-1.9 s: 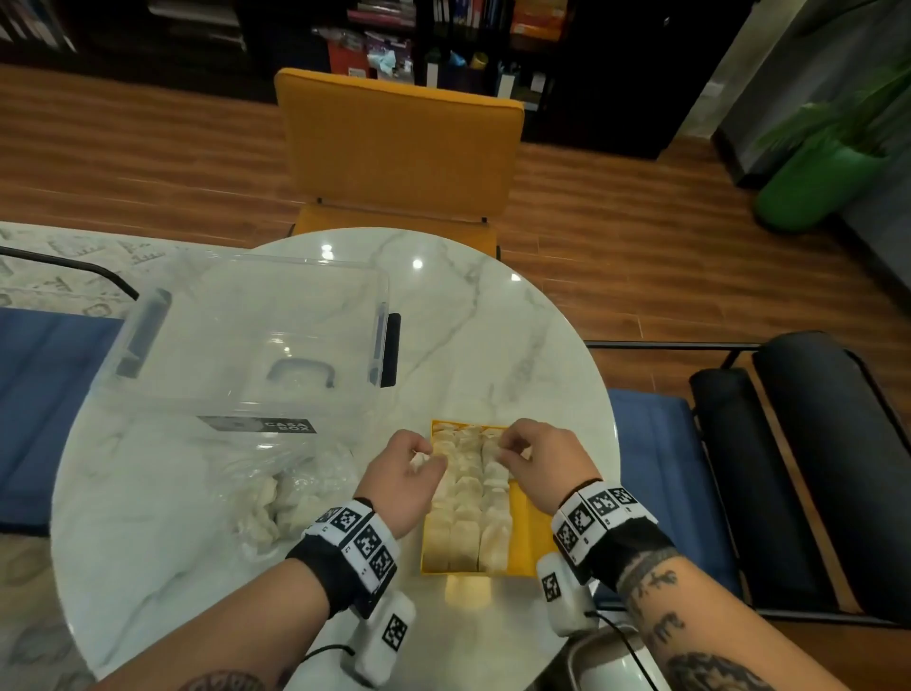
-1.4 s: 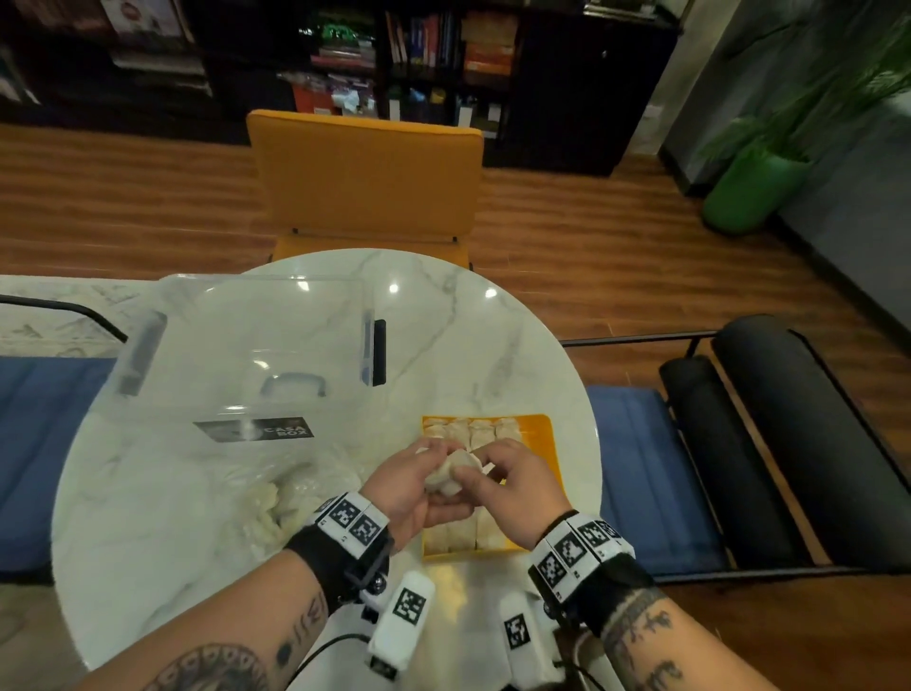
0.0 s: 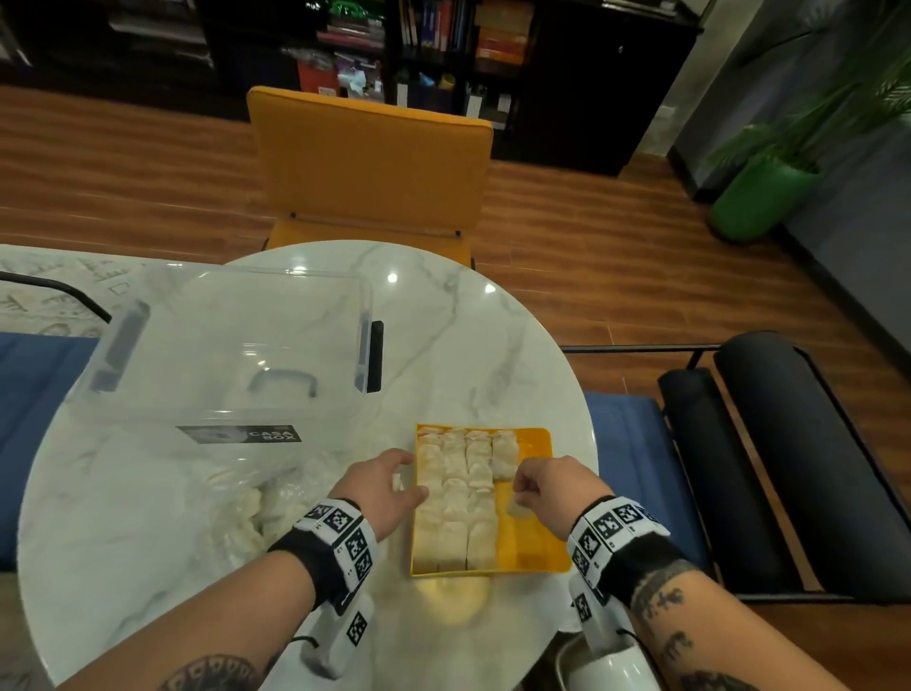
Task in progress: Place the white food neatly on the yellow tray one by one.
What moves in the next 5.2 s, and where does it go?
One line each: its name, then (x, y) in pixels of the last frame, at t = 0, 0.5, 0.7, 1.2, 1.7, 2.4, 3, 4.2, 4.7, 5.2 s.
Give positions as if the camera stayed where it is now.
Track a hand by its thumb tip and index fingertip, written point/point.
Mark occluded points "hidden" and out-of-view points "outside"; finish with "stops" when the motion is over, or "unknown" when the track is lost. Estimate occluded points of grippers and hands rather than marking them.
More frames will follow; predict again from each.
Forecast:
white dumpling: (518, 504) (505, 478) stops
white dumpling: hidden (399, 482) (399, 482) (395, 465) (439, 492) (465, 491) (529, 502) (505, 484) hidden hidden
white dumpling: hidden hidden hidden hidden hidden hidden hidden (395, 481) (440, 467) (479, 488)
left hand: (425, 483)/(411, 452) (422, 486)/(409, 456) (422, 486)/(407, 455) (427, 464)/(407, 448) (414, 414)/(470, 461) (468, 502)/(451, 510) (427, 493)/(407, 468) (423, 497)/(408, 456) (463, 499)/(457, 448) (480, 509)/(481, 501)
right hand: (519, 491)/(517, 491) (519, 461)/(504, 465) (513, 454)/(498, 458) (489, 437)/(486, 436) (443, 474)/(451, 476) (472, 475)/(482, 477) (532, 493)/(536, 495) (510, 454)/(505, 449) (447, 470)/(452, 476) (489, 475)/(485, 471)

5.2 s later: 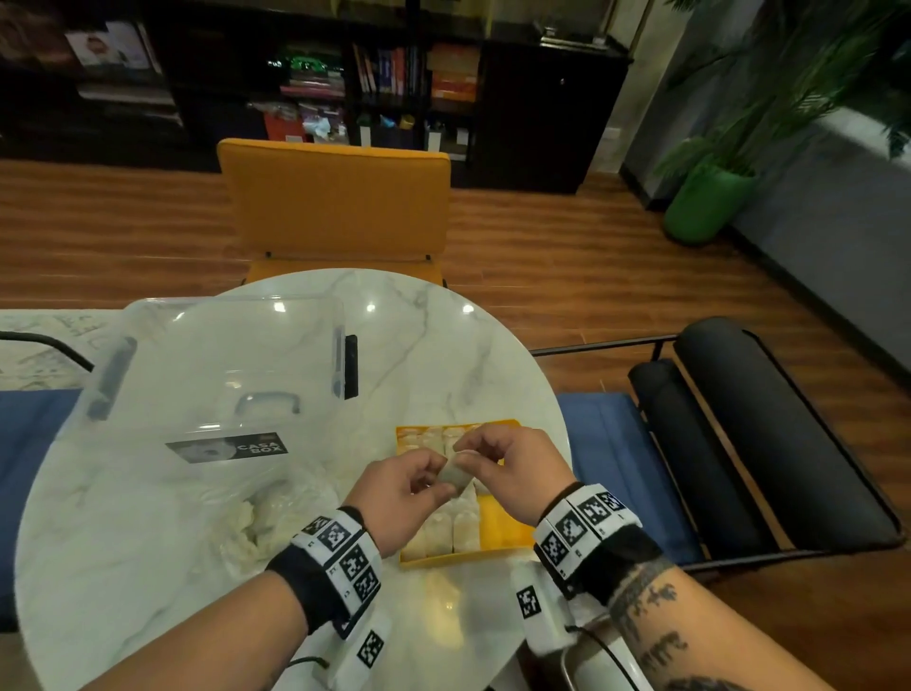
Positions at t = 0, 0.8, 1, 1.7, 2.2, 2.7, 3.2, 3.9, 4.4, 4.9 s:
clear plastic bag: (265, 520) (265, 520) (265, 520) (265, 520) (265, 520) (266, 521) (285, 541) (294, 522) stops
white dumpling: (455, 473) (493, 505) (489, 501) stops
left hand: (455, 487)/(454, 479) (411, 503)/(406, 458) (410, 501)/(405, 456) (411, 500)/(404, 455) (384, 496)/(389, 465) (256, 522)/(189, 513) (237, 521)/(237, 490) (305, 544)/(287, 495) (303, 517)/(308, 507) (266, 480)/(286, 478)
right hand: (459, 454)/(455, 452) (498, 484)/(493, 487) (494, 472)/(487, 478) (473, 460)/(472, 454) (451, 548)/(452, 556) (451, 542)/(448, 548) stops

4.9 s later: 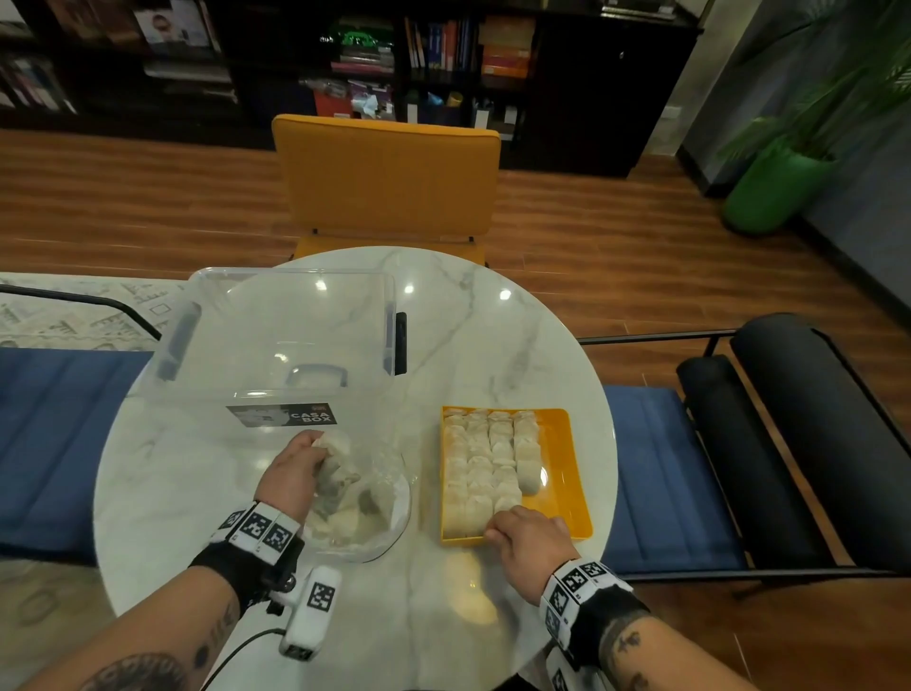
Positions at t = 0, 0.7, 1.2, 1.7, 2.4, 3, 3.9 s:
white dumpling: hidden hidden hidden hidden (514, 420) (507, 448) (541, 506)
white dumpling: hidden hidden hidden hidden (477, 441) (472, 430) (430, 462)
left hand: (318, 448)/(336, 447) (342, 435)/(329, 450) (346, 497)/(338, 482) (360, 440)/(364, 431) (481, 397)/(486, 411) (505, 422)/(501, 423) (453, 460)/(438, 449)
right hand: (493, 525)/(487, 531) (493, 524)/(487, 529) (494, 524)/(488, 529) (487, 525)/(487, 530) (509, 420)/(506, 422) (516, 424)/(513, 421) (543, 502)/(535, 497)

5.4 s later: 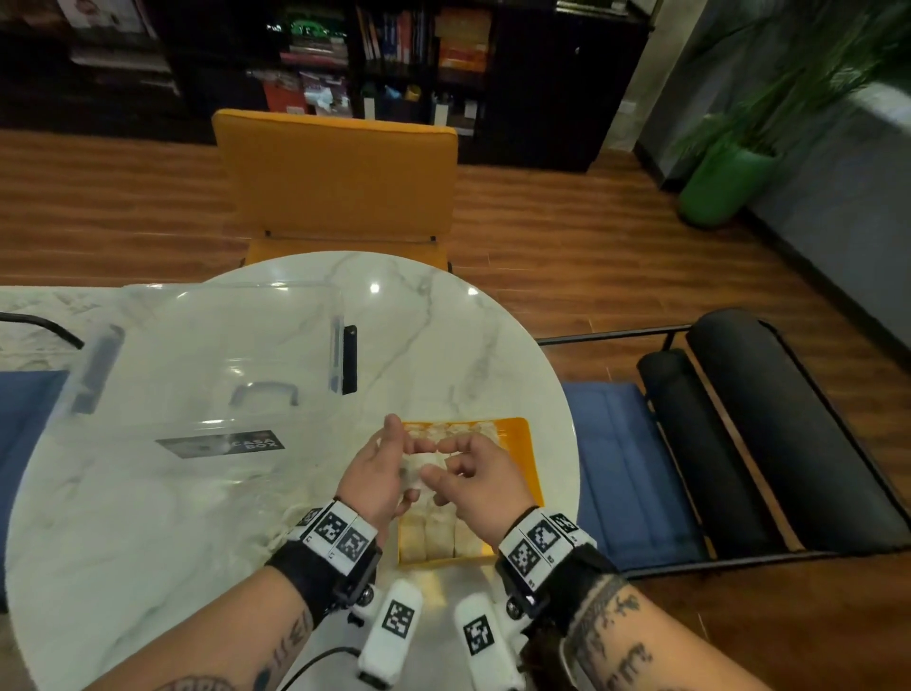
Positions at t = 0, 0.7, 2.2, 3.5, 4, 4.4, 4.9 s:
white dumpling: (421, 467) (450, 455) (494, 517) stops
white dumpling: hidden hidden (377, 484) (450, 480) (502, 516) (494, 533) (492, 532)
left hand: (390, 412)/(415, 445) (446, 473)/(448, 479) (409, 481)/(385, 481) (455, 497)/(442, 491) (407, 492)/(389, 479) stops
right hand: (422, 468)/(438, 451) (453, 446)/(446, 423) (494, 488)/(484, 483) (461, 472)/(457, 464) (514, 501)/(504, 498) (507, 519)/(495, 516) (499, 504)/(487, 504)

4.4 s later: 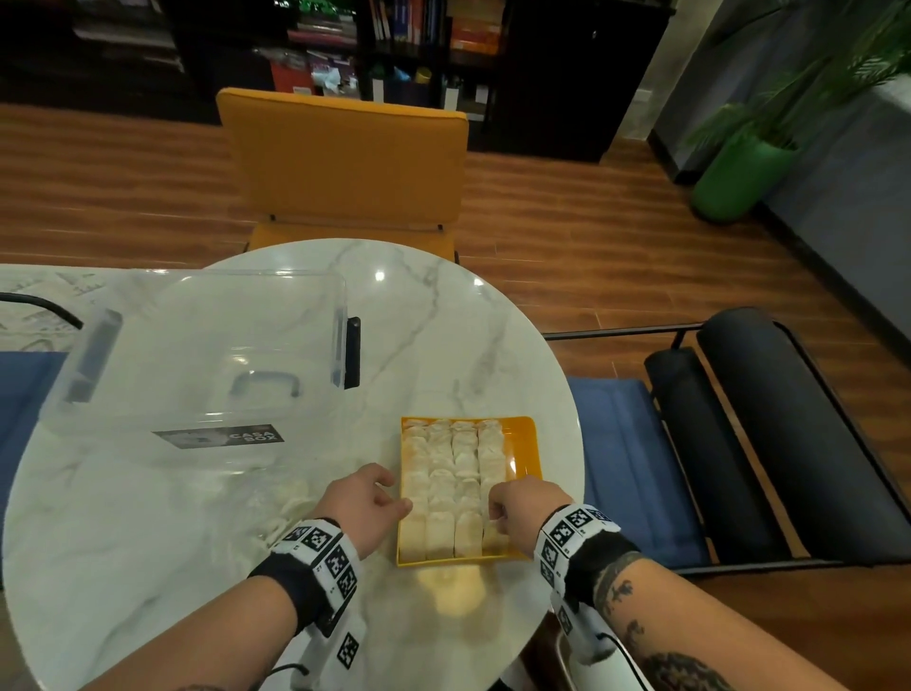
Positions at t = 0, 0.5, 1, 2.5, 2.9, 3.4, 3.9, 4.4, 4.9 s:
clear plastic bag: (273, 513) (273, 513) (273, 513) (273, 513) (273, 513) (273, 513) (316, 532) (316, 544) (304, 524)
white dumpling: hidden hidden (406, 480) (533, 432) (515, 438) stops
left hand: (407, 495)/(391, 478) (408, 496)/(390, 476) (373, 412)/(417, 422) (407, 474)/(404, 454) (406, 487)/(392, 455) (408, 488)/(393, 454) (329, 475)/(330, 468) (248, 542)/(237, 527) (269, 509)/(253, 480)
right hand: (509, 519)/(497, 516) (501, 503)/(488, 503) (423, 481)/(434, 477) (543, 419)/(541, 419) (520, 427)/(519, 427) (529, 419)/(522, 421) (455, 543)/(452, 531) (459, 558)/(456, 564) (457, 550)/(454, 550)

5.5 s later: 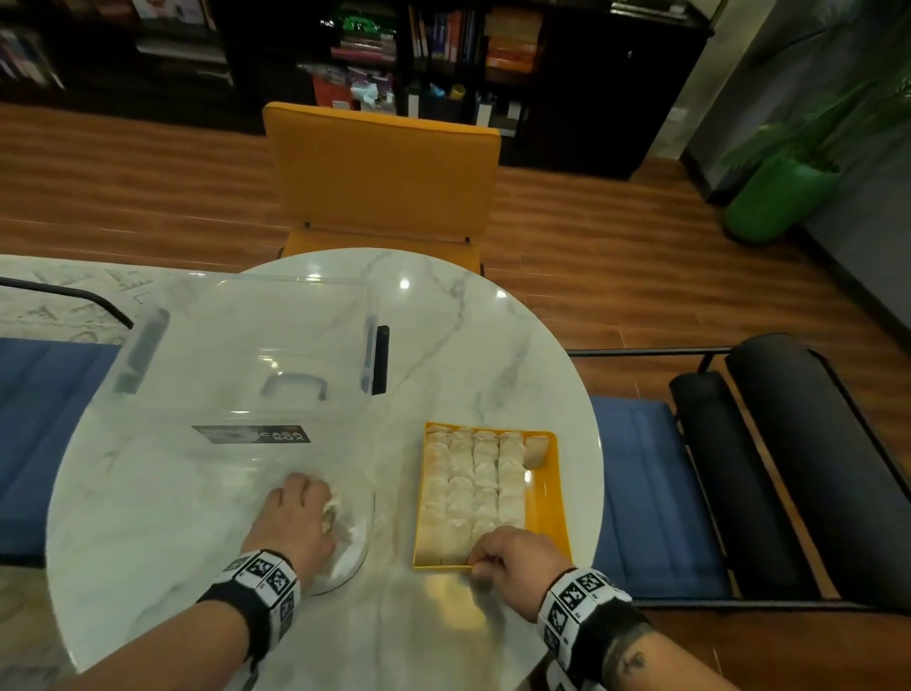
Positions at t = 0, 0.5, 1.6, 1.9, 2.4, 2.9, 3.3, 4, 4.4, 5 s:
white dumpling: hidden hidden (359, 540) (445, 499) (521, 481) (533, 463) (530, 494) (515, 542) stops
white dumpling: hidden hidden (353, 467) (438, 438) (443, 453) (483, 466) (451, 473) (406, 480) (419, 457) (484, 457)
left hand: (336, 537)/(322, 500) (347, 516)/(338, 484) (353, 426)/(362, 458) (428, 390)/(440, 424) (456, 447)/(462, 446) (521, 478)/(508, 471) (473, 474)/(464, 478) (427, 495)/(409, 461) (429, 468)/(427, 453) (494, 477)/(485, 474)
right hand: (474, 563)/(472, 561) (478, 565)/(472, 562) (458, 546)/(457, 537) (443, 492)/(448, 495) (519, 494)/(522, 473) (518, 471)/(514, 471) (522, 492)/(526, 494) (518, 532)/(512, 532) (503, 505)/(510, 492) (497, 450)/(502, 453)

